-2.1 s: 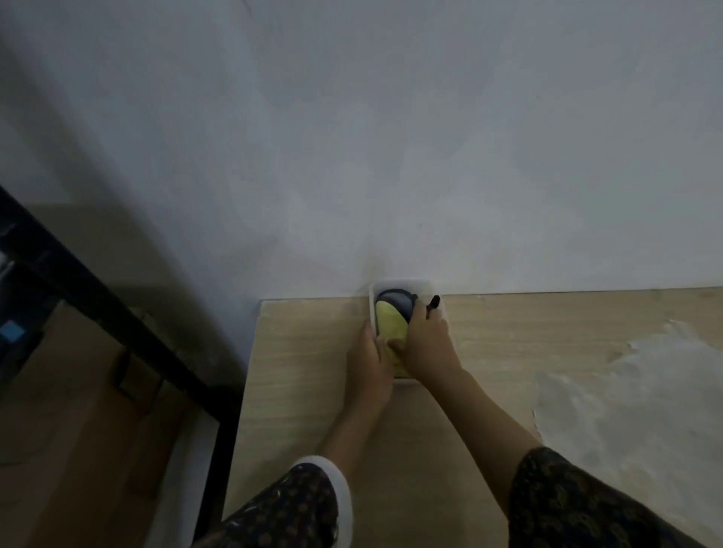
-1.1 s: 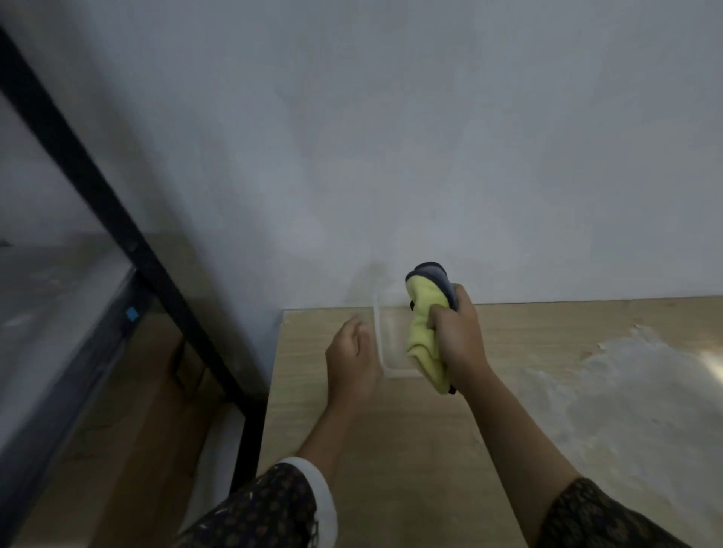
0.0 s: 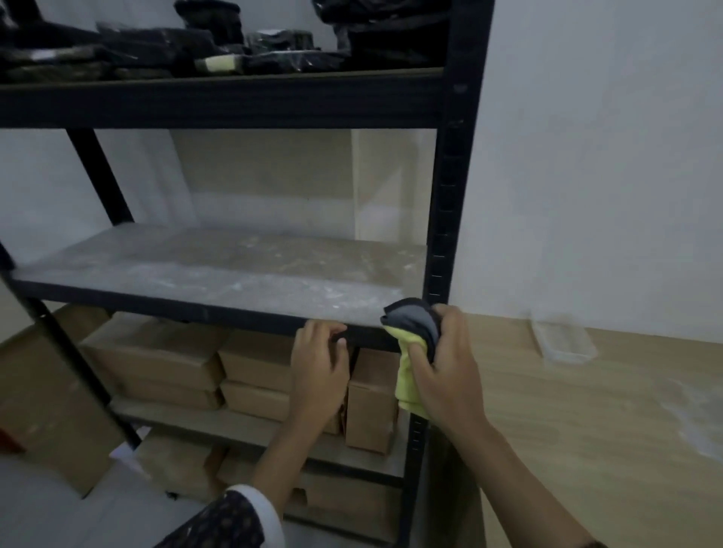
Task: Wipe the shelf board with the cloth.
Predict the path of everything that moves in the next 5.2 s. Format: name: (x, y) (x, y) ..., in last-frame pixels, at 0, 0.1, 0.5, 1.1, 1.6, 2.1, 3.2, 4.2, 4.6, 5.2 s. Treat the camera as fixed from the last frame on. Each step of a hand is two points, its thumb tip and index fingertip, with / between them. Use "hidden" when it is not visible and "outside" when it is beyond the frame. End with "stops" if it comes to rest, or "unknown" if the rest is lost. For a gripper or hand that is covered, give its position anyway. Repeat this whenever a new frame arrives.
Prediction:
yellow and grey cloth: (413, 350) (391, 336) (363, 282) (367, 296) (361, 293) (368, 294) (394, 279) (362, 296) (320, 300) (335, 293)
left hand: (341, 340)/(344, 329) (320, 331)/(321, 320) (272, 311)/(260, 289) (268, 322)/(261, 295) (266, 320)/(260, 296) (267, 321)/(261, 296) (264, 321)/(260, 296) (260, 317)/(262, 298) (275, 282)/(283, 268) (366, 305)/(375, 286)
right hand: (411, 336)/(421, 313) (389, 325)/(396, 302) (371, 273)/(377, 259) (375, 298)/(381, 288) (370, 302)/(369, 288) (373, 302)/(378, 289) (396, 291)/(405, 280) (370, 295)/(367, 283) (323, 298)/(326, 271) (417, 288)/(445, 271)

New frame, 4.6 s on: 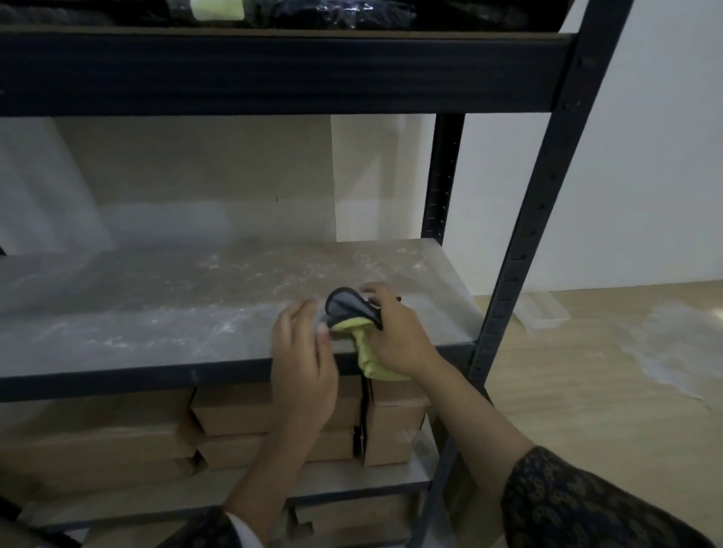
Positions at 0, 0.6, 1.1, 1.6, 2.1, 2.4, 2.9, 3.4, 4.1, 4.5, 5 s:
yellow and grey cloth: (361, 328) (372, 314) (377, 325) (399, 310) (358, 286) (417, 288) (371, 262) (429, 275) (432, 264) (357, 245) (379, 258)
left hand: (320, 321)/(314, 298) (417, 324)/(415, 299) (395, 338)/(396, 305) (404, 303)/(422, 283) (362, 297)/(364, 266) (420, 278)/(433, 264) (373, 255)/(379, 242) (441, 273)/(449, 262) (436, 253)/(446, 249) (361, 256)/(354, 237) (377, 267)/(379, 245)
right hand: (368, 325)/(359, 291) (478, 296)/(504, 273) (481, 306)/(500, 282) (445, 314)/(452, 278) (434, 314)/(455, 284) (439, 306)/(448, 291) (436, 305)/(448, 292) (436, 293)/(446, 287) stops

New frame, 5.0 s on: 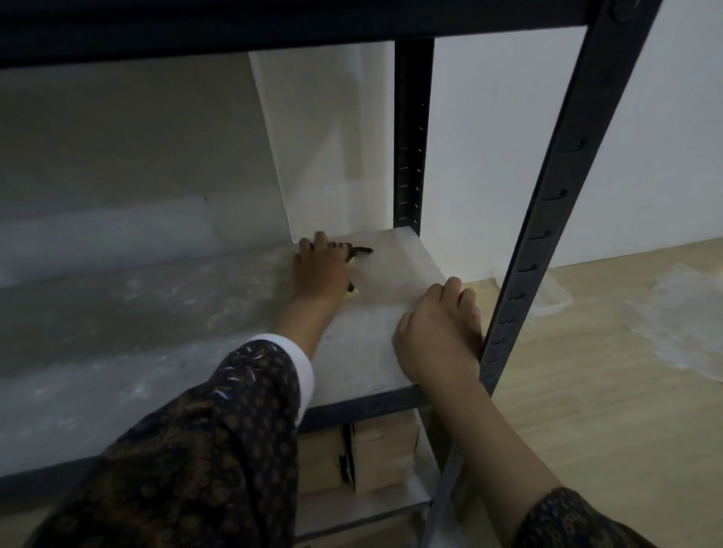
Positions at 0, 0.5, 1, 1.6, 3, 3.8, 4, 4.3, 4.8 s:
yellow and grey cloth: (342, 264) (365, 298) (319, 300) (319, 335) (256, 388) (138, 374) (107, 382) (250, 332) (313, 295)
left hand: (341, 277)/(340, 248) (361, 313)/(368, 272) (323, 321)/(318, 282) (316, 339)/(321, 302) (251, 390)/(264, 340) (152, 388)/(140, 347) (98, 381)/(98, 355) (211, 308)/(240, 298) (48, 364)/(60, 339)
right hand: (415, 308)/(430, 298) (414, 315)/(433, 299) (414, 317)/(431, 299) (365, 339)/(366, 304) (368, 350)/(366, 315) (327, 348)/(325, 315) (320, 339)/(316, 304) (220, 317)/(233, 282) (325, 294)/(331, 267)

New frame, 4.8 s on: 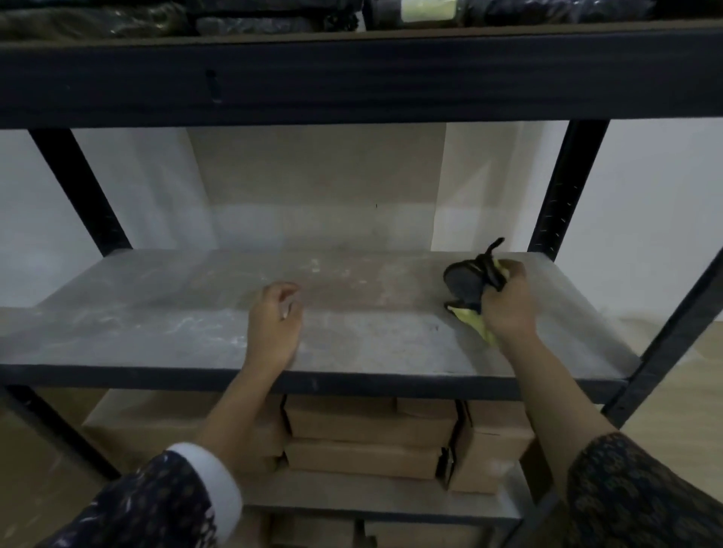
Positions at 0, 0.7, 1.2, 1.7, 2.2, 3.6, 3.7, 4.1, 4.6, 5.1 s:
yellow and grey cloth: (474, 289) (392, 301) (404, 295) (441, 301) (358, 299) (411, 255) (443, 253) (349, 261) (384, 253) (369, 259)
left hand: (294, 300)/(298, 286) (298, 310)/(293, 302) (280, 318)/(279, 317) (280, 322)/(283, 323) (279, 324)/(282, 321) (279, 324)/(282, 319) stops
right hand: (488, 289)/(493, 270) (390, 307)/(390, 292) (396, 296)/(417, 288) (432, 298)/(461, 295) (366, 299)/(362, 292) (415, 253)/(417, 253) (450, 259)/(452, 258) (356, 259)/(358, 255) (387, 252)/(397, 251) (369, 255)/(375, 255)

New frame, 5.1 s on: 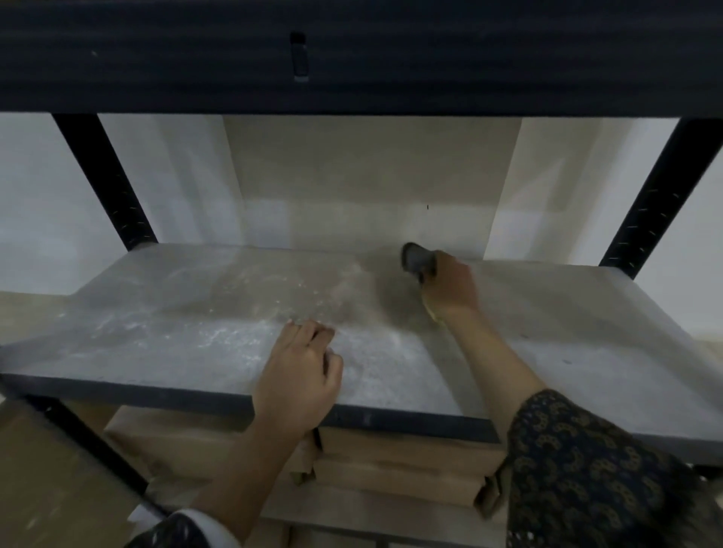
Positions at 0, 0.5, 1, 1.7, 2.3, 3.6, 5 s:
yellow and grey cloth: (423, 270) (389, 309) (337, 339) (394, 358) (347, 366) (348, 322) (319, 361)
left hand: (330, 348)/(332, 335) (320, 344)/(320, 330) (274, 372)/(278, 355) (273, 371)/(278, 350) (225, 401)/(212, 355) (225, 395)/(213, 357) (198, 400)/(186, 362)
right hand: (424, 266)/(428, 264) (394, 306)/(394, 290) (349, 342)/(355, 325) (400, 357)/(404, 341) (356, 362)/(360, 345) (358, 329)/(367, 313) (329, 360)/(336, 342)

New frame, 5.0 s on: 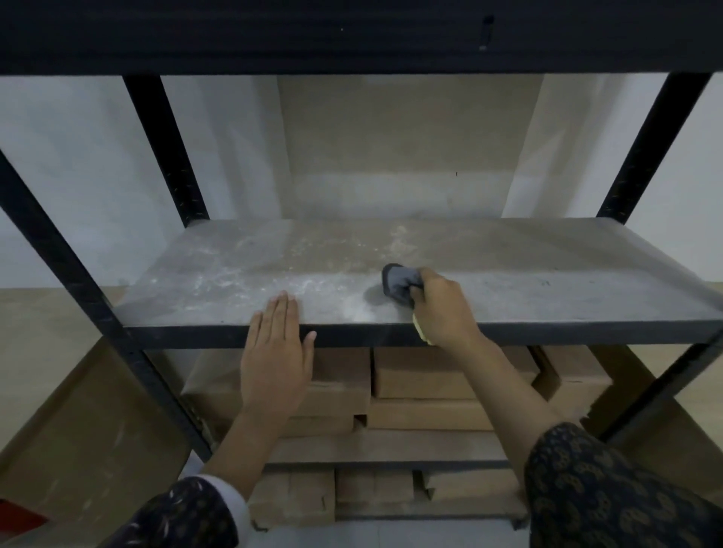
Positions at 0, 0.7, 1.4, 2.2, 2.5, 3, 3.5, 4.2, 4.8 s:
yellow and grey cloth: (407, 292) (385, 258) (350, 304) (369, 289) (383, 286) (361, 292) (329, 306) (423, 264) (361, 254)
left hand: (310, 331)/(287, 305) (315, 313)/(291, 291) (319, 313)/(288, 285) (280, 329)/(266, 306) (272, 329)/(255, 298) (253, 336)/(243, 307) (253, 338)/(243, 309) (323, 290)/(308, 263) (334, 289)/(318, 269)
right hand: (418, 287)/(417, 276) (394, 259)/(396, 251) (358, 291)/(355, 287) (383, 292)/(382, 281) (390, 281)/(393, 276) (369, 284)/(371, 279) (336, 295)/(335, 289) (431, 258)/(435, 256) (372, 252)/(374, 247)

